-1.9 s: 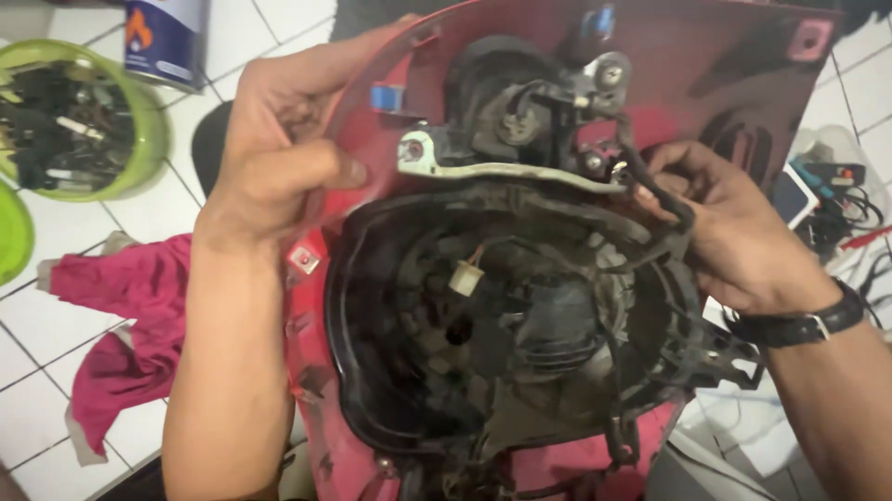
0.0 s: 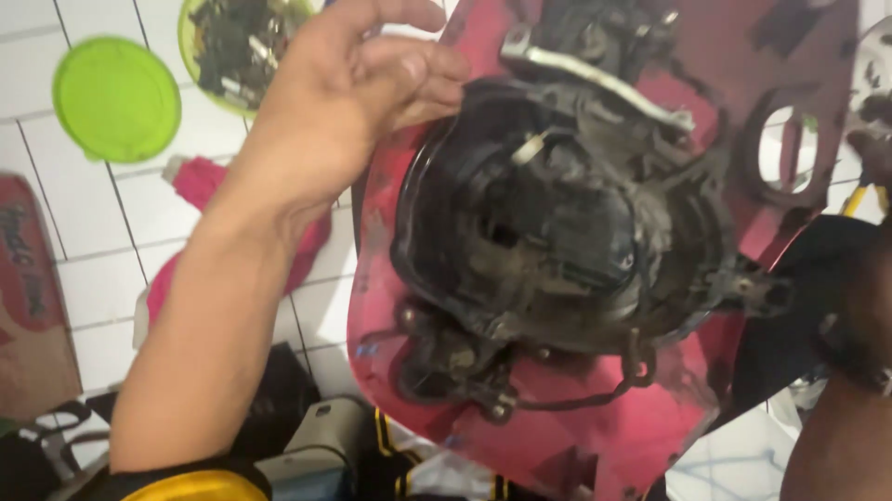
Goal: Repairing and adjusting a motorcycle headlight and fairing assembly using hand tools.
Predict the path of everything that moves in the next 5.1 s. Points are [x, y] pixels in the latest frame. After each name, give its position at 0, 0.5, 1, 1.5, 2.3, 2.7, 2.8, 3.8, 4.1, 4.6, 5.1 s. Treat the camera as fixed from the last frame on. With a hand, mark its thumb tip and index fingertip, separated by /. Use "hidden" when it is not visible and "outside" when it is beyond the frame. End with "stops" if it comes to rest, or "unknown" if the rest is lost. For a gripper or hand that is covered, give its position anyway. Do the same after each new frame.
red motorcycle fairing with headlight assembly: [585, 237] [582, 201] [576, 202] [582, 204] [582, 204] [560, 224] [557, 224] [570, 213] [571, 202] [542, 200] [537, 197]
left hand: [419, 55]/[434, 23] [439, 53]/[422, 2] [456, 82]/[441, 25] [536, 98]/[537, 49] outside [489, 60]/[492, 49] [486, 63]/[491, 53] [486, 55]/[507, 39] [488, 62]/[507, 52] [494, 65]/[509, 57] [493, 48]/[501, 58]
right hand: [872, 189]/[860, 151] [889, 117]/[879, 102] outside [882, 75]/[878, 60] outside [749, 44]/[749, 42] [738, 48]/[739, 44] [829, 15]/[827, 19] outside [516, 43]/[504, 15] [509, 51]/[494, 20]

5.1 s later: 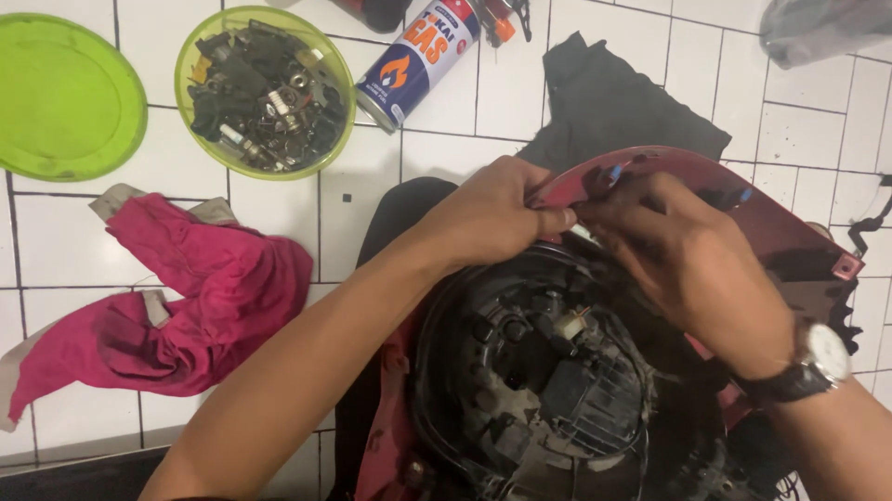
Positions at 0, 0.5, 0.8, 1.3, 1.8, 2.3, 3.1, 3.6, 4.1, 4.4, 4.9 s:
red motorcycle fairing with headlight assembly: [585, 355] [589, 350] [603, 354] [574, 343] [474, 336] [538, 336] [604, 331] [620, 334] [533, 358] [559, 363] [572, 368]
left hand: [574, 219]/[569, 220] [571, 220]/[573, 220] [589, 229]/[575, 212] [601, 222]/[612, 181] [387, 259]/[382, 217] [400, 301]/[372, 264] [341, 266]/[411, 253] [530, 230]/[553, 223] [573, 217]/[588, 217] [594, 229]/[600, 242] [585, 216]/[588, 215]
right hand: [601, 239]/[593, 210] [613, 243]/[611, 219] [860, 252]/[831, 239] [737, 210]/[728, 207] [802, 230]/[761, 222] [775, 340]/[776, 294] [835, 393]/[836, 361] outside/[786, 487] outside [873, 360]/[830, 347] [726, 268]/[692, 265]

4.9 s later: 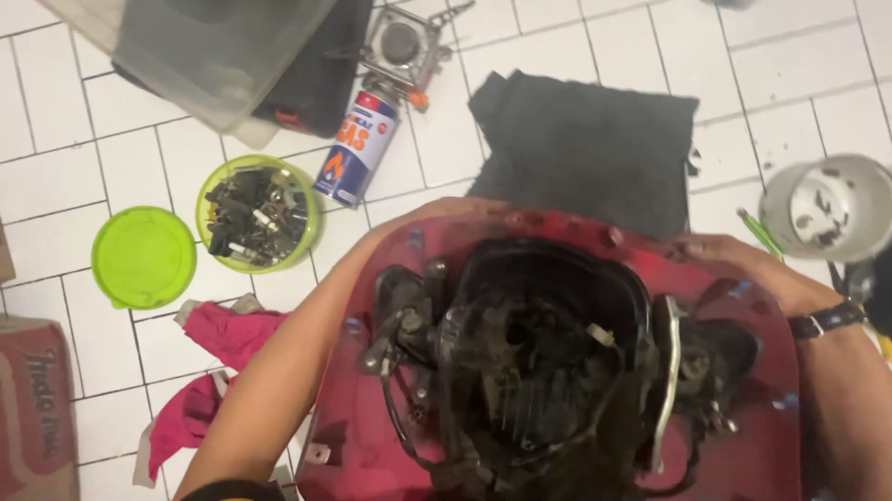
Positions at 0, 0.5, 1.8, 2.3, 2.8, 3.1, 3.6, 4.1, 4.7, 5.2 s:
red motorcycle fairing with headlight assembly: [551, 376] [542, 362] [562, 365] [525, 349] [526, 350] [528, 349] [524, 352] [522, 351] [530, 354] [520, 345]
long screwdriver with dark handle: hidden hidden hidden [509, 138] [520, 144] [521, 142] [465, 137] [521, 142] [553, 113] [520, 135]
left hand: [499, 226]/[516, 223] [441, 266]/[429, 253] [461, 282]/[446, 238] [453, 282]/[441, 234] [453, 283]/[440, 225] [455, 282]/[442, 227] [454, 281]/[438, 237] [452, 280]/[440, 235] [455, 276]/[440, 234] [451, 272]/[445, 218]
right hand: [696, 247]/[676, 250] [743, 241]/[729, 240] unknown

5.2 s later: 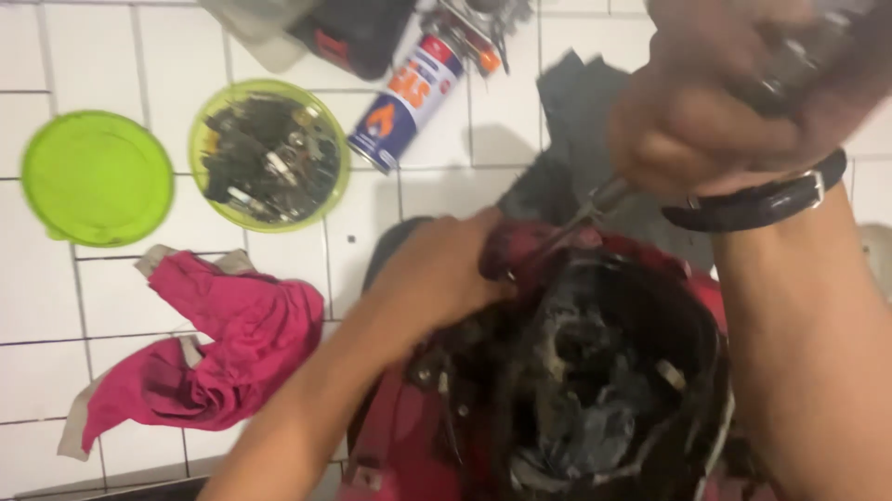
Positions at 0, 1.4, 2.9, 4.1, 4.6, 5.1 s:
red motorcycle fairing with headlight assembly: [585, 383] [599, 381] [596, 383] [600, 400] [627, 419] [630, 426]
long screwdriver with dark handle: [655, 160] [646, 163] [709, 226] [717, 231] stops
left hand: [510, 290]/[505, 224] [483, 298]/[497, 271] [514, 295]/[530, 265] [519, 309]/[525, 280] [499, 303]/[532, 279] [529, 309]/[531, 284]
right hand: [827, 57]/[798, 59] [686, 212]/[648, 142] [706, 262]/[725, 254] [668, 259]/[669, 243] [657, 241]/[663, 233] [658, 240]/[662, 234]

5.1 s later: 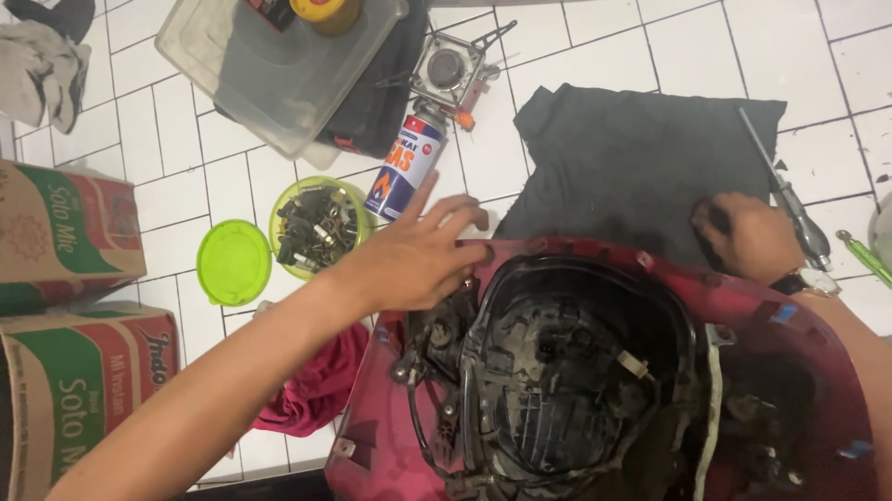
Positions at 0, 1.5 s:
red motorcycle fairing with headlight assembly: [585, 390] [561, 394]
left hand: [468, 286]/[471, 266] [464, 280]/[452, 258]

